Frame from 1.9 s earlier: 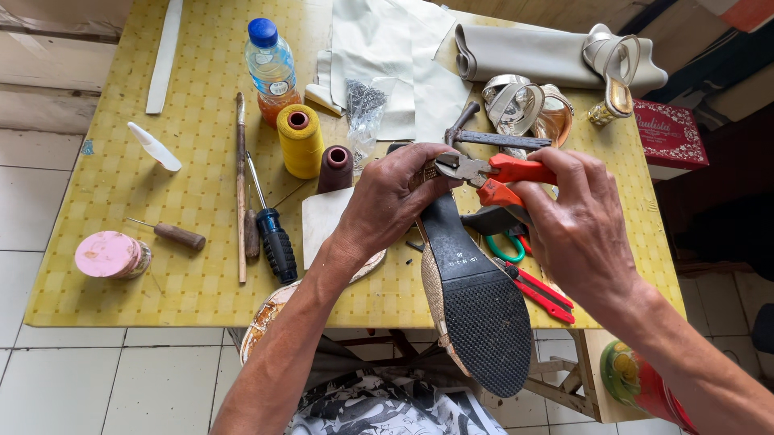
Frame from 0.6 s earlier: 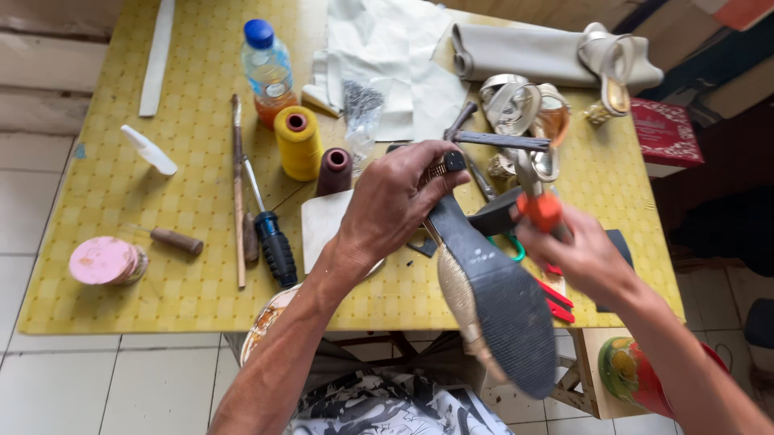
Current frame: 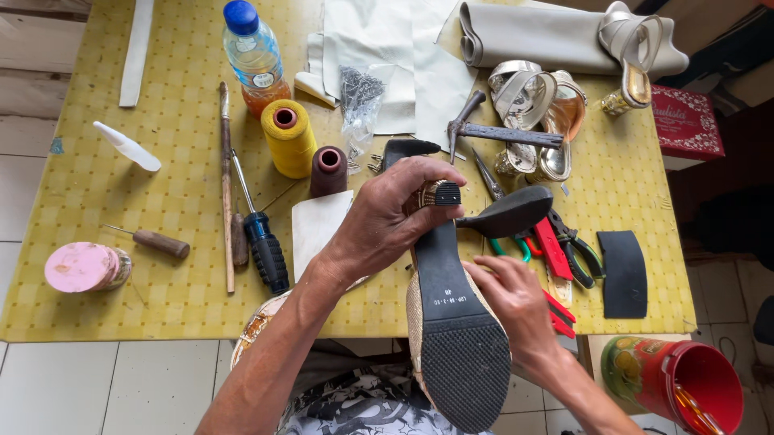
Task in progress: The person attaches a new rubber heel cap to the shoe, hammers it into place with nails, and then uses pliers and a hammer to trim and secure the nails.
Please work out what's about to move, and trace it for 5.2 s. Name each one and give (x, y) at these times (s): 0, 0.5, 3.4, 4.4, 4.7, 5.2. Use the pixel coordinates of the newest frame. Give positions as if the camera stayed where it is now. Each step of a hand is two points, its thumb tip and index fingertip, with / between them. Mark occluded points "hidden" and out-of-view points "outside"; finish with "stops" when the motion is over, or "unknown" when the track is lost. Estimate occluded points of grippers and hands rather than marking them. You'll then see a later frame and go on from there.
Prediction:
gold heeled mule with black sole: (452, 304) (453, 300) (464, 300) (450, 301) (446, 304) (473, 352)
orange-handled pliers: (512, 287) (498, 299) stops
dark metal cobbler's hammer: (493, 132) (481, 129) (580, 226) (624, 207) (610, 206) (508, 152)
left hand: (460, 216)/(461, 188) (463, 216)/(464, 180) (460, 215)/(460, 184) (462, 215)/(462, 183) (464, 220)/(466, 190) (493, 296)/(530, 282)
right hand: (470, 299)/(471, 267) (490, 169)/(487, 138) (558, 249)/(542, 213) (613, 243)/(591, 241) (603, 229)/(598, 240) (520, 167)/(512, 150)

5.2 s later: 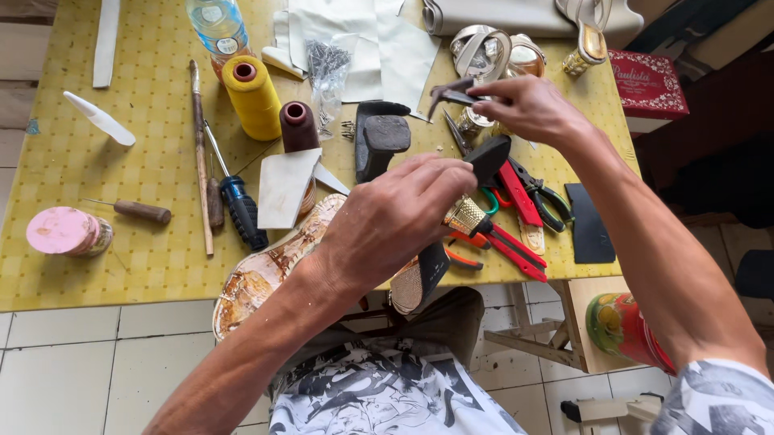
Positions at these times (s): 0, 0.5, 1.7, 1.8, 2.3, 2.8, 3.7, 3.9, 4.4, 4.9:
gold heeled mule with black sole: (426, 263) (422, 294) (522, 257) (549, 258) (670, 158) (640, 128) (615, 133) stops
dark metal cobbler's hammer: (462, 98) (445, 129) (442, 139) stops
left hand: (444, 215)/(468, 188) (464, 195)/(471, 215) (468, 284)/(457, 289) (509, 287)/(495, 295) (437, 244)/(428, 236) (431, 240)/(423, 233) (435, 245)/(430, 240) stops
right hand: (476, 114)/(470, 101) (466, 134)/(454, 124) (495, 357)/(524, 290) (505, 335)/(540, 285) (677, 200)/(689, 168) (697, 149)/(656, 154) (661, 182)/(642, 175) (664, 187)/(646, 186) (693, 175)/(691, 160) (514, 94)/(540, 95)

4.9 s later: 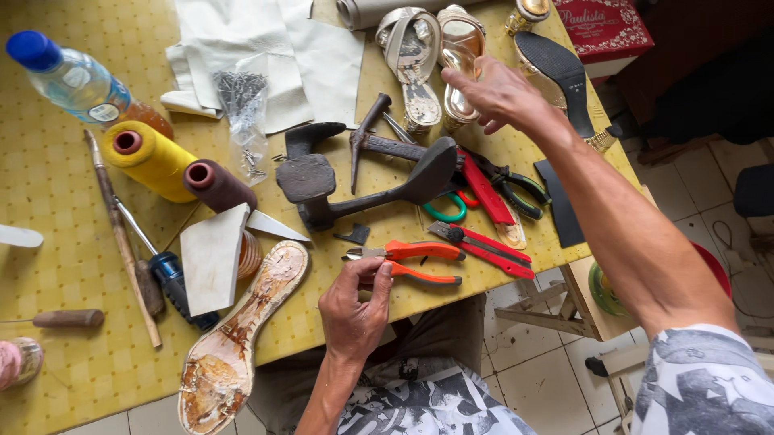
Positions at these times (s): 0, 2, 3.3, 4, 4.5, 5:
gold heeled mule with black sole: (460, 60) (243, 178) (154, 176) (313, 73) (302, 83) (305, 81)
small metal nail: hidden hidden hidden (383, 53) (290, 126) (293, 129)
left hand: (389, 274)/(382, 269) (228, 238)/(211, 221) (118, 307)/(106, 297) (323, 141)/(301, 152) (314, 142)/(293, 162) (319, 145)/(295, 159)
right hand: (445, 81)/(477, 73) (387, 83)/(440, 129) (251, 170)/(271, 157) (398, 72)/(395, 62) (308, 126)/(301, 123) (308, 132)/(299, 125)

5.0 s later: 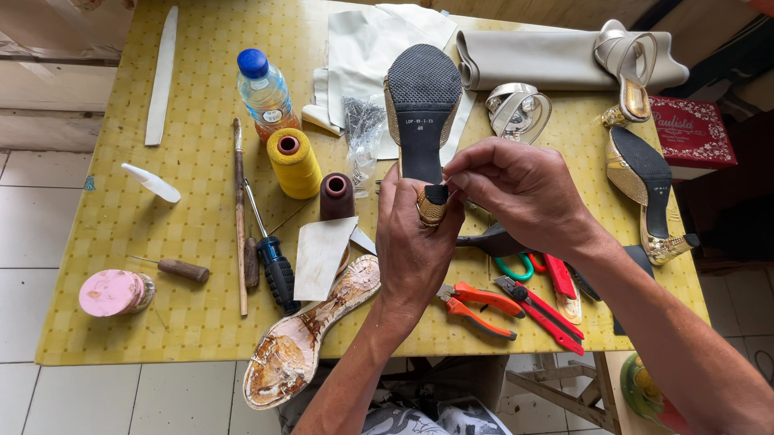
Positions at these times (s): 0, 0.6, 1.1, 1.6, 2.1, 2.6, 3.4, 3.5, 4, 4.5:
dark metal cobbler's hammer: (474, 194) (474, 194) (474, 194) (474, 194) (474, 194) (474, 194) (472, 189) (471, 188) (647, 106) (618, 113)
small metal nail: (443, 181) (441, 184) (439, 184) (438, 182) hidden hidden (458, 179) (456, 178) (456, 187) (455, 187)
left hand: (461, 200)/(434, 204) (461, 202)/(433, 205) (461, 202)/(432, 204) (459, 204)/(431, 199) (461, 251)/(419, 174) (452, 196)/(451, 184) (453, 190)/(451, 191) (454, 192)/(451, 192) (454, 201)/(452, 201) (451, 200)/(451, 197)
right hand: (456, 187)/(449, 179) (457, 189)/(451, 181) (456, 189)/(448, 182) (459, 195)/(443, 174) (438, 229)/(450, 175) (452, 217)/(452, 177) (480, 225)/(485, 197) (477, 218)/(490, 199) (632, 140)/(604, 145) (620, 167)/(618, 189)

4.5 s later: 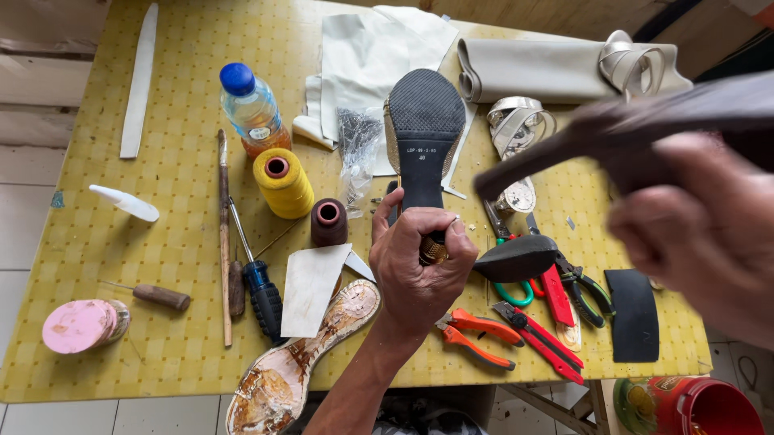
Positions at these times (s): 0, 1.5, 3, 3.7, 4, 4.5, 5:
gold heeled mule with black sole: (423, 151) (422, 154) (429, 149) (427, 157) (432, 174) (427, 180) (424, 161)
dark metal cobbler's hammer: (641, 147) (600, 185) (618, 190) (534, 157) (478, 177) (486, 215) (486, 215)
left hand: (451, 232)/(452, 230) (454, 234)/(450, 235) (488, 231)/(427, 202) (487, 228)/(432, 203) (486, 235)/(446, 214) (473, 221)/(446, 208) (473, 222)/(447, 205)
right hand: (641, 209)/(636, 230) (611, 222)/(604, 237) (608, 249)/(603, 257) (542, 181)/(528, 146) (488, 190)/(471, 162) (550, 248)/(554, 247) (475, 351)/(480, 341)

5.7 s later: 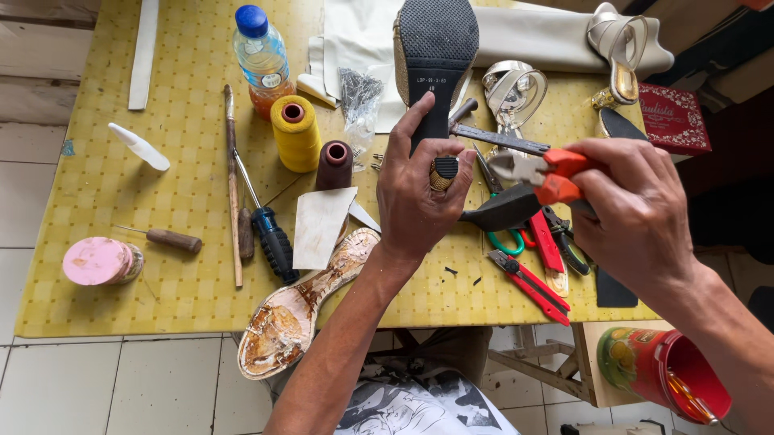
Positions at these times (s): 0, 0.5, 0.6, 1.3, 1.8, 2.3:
orange-handled pliers: (554, 176) (507, 169) (504, 169) (502, 168) (497, 163) (526, 283)
right hand: (586, 186)/(574, 187) (529, 194)/(537, 184) (524, 194)/(529, 180) (528, 187)/(525, 146) (521, 187)/(524, 162) (520, 317)/(519, 280)

